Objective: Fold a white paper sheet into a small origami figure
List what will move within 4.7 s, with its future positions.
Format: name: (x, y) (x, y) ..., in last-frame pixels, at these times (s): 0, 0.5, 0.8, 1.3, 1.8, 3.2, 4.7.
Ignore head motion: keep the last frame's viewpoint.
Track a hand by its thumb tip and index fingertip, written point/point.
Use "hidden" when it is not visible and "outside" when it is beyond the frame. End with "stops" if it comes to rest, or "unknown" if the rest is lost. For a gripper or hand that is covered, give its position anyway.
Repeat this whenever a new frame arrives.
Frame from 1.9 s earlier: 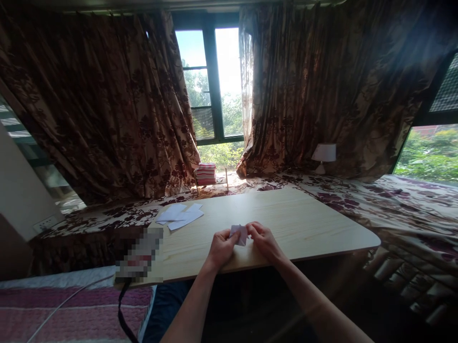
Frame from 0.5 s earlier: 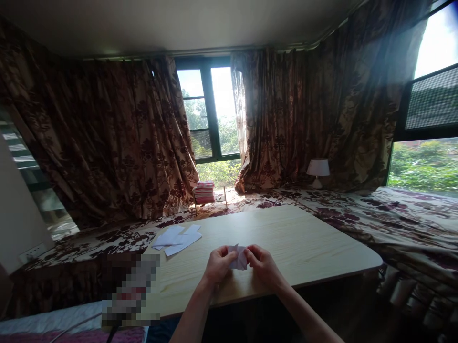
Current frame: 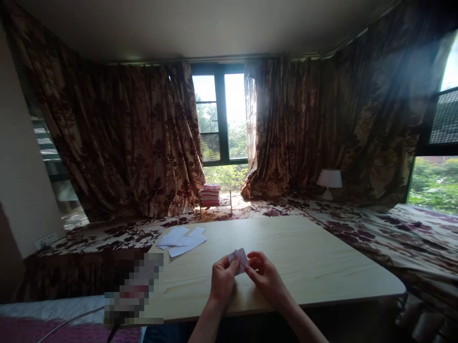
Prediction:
left hand: (243, 256)/(245, 259) (242, 257)/(245, 262) (242, 258)/(246, 262) (243, 260)/(246, 268) (245, 262)/(246, 270) (251, 267)/(251, 274) (248, 265)/(246, 275)
right hand: (246, 265)/(248, 258) (248, 266)/(247, 260) (248, 267)/(246, 261) (249, 265)/(246, 266) (250, 265)/(248, 267) (249, 264)/(248, 262) (249, 262)/(251, 271)

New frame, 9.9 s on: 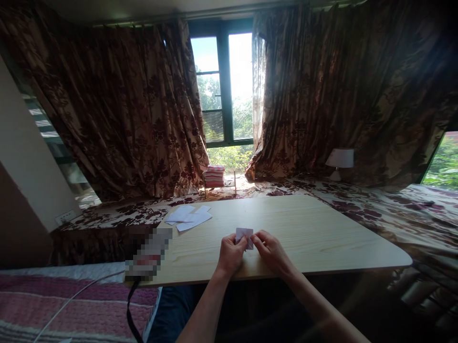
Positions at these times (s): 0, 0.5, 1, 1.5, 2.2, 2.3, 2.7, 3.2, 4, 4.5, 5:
small folded white paper: (245, 238) (247, 238) (248, 239) (248, 240) (246, 238) (244, 236) (249, 235) (259, 222) (247, 234) stops
left hand: (249, 236)/(250, 244) (251, 238)/(252, 243) (253, 238)/(253, 246) (251, 236)/(254, 245) (249, 236)/(252, 239) (249, 235)/(251, 238) (247, 233)/(252, 241) (236, 227)/(242, 230) (243, 232)/(246, 234) (248, 233)/(250, 235) (249, 233)/(249, 238)
right hand: (250, 235)/(253, 244) (252, 236)/(255, 245) (252, 237)/(255, 244) (253, 233)/(253, 241) (254, 226)/(254, 239) (252, 231)/(253, 241) (256, 231)/(256, 240) (267, 225)/(264, 227) (259, 245)/(255, 236) (257, 246)/(251, 244) (254, 242)/(252, 243)

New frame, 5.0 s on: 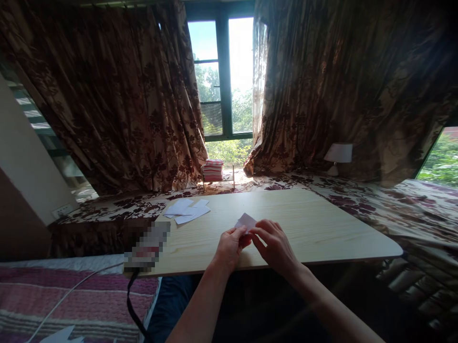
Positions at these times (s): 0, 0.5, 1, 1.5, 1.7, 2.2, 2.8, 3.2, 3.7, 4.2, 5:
left hand: (247, 225)/(247, 230) (248, 229)/(248, 232) (254, 230)/(252, 228) (251, 227)/(252, 230) (253, 227)/(253, 232) (253, 227)/(253, 234) (252, 225)/(253, 232) (251, 227)/(251, 232) (251, 223)/(253, 229) (252, 226)/(254, 232) (251, 233)/(252, 239)
right hand: (252, 234)/(249, 235) (252, 232)/(251, 234) (255, 228)/(257, 227) (255, 226)/(254, 232) (256, 224)/(254, 231) (259, 224)/(257, 224) (256, 231)/(251, 232) (254, 231)/(250, 234) (253, 226)/(251, 231) (252, 227)/(252, 230) (251, 231)/(255, 241)

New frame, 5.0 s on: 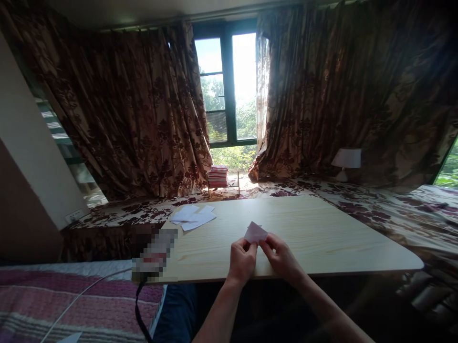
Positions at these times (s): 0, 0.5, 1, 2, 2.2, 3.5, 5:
small folded white paper: (255, 233) (256, 234) (258, 232) (259, 242) (259, 244) stops
left hand: (259, 242)/(260, 248) (260, 242)/(260, 245) (258, 240)/(258, 244) (258, 236)/(258, 237) (254, 235)/(255, 234) (258, 240)/(261, 249) (257, 237)/(261, 246)
right hand: (258, 241)/(263, 251) (260, 240)/(261, 250) (262, 239)/(263, 248) (265, 238)/(263, 240) (265, 238)/(263, 241) (263, 239)/(260, 238) (271, 237)/(264, 239)

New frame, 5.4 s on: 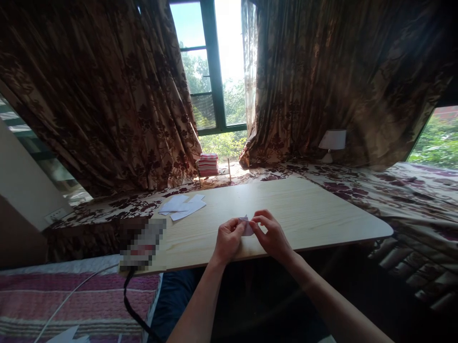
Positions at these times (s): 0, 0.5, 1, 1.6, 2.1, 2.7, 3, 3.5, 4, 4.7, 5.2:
small folded white paper: (247, 227) (247, 224) (247, 231) (247, 226) (245, 225) (239, 216) (241, 217) (239, 217) (240, 219) stops
left hand: (247, 222)/(250, 226) (246, 222)/(247, 219) (247, 223)/(250, 227) (247, 222)/(249, 223) (245, 220)/(248, 221) (231, 209)/(235, 209) (232, 211)/(237, 211) (232, 211)/(234, 210) (233, 211)/(237, 211) (239, 216)/(241, 218) (241, 217)/(242, 219)
right hand: (252, 223)/(251, 226) (253, 223)/(251, 225) (251, 226)/(251, 231) (256, 218)/(251, 223) (253, 221)/(251, 227) (245, 229)/(240, 217) (243, 224)/(236, 222) (243, 226)/(235, 222) (241, 226)/(238, 224) (246, 222)/(244, 223) (246, 220)/(246, 223)

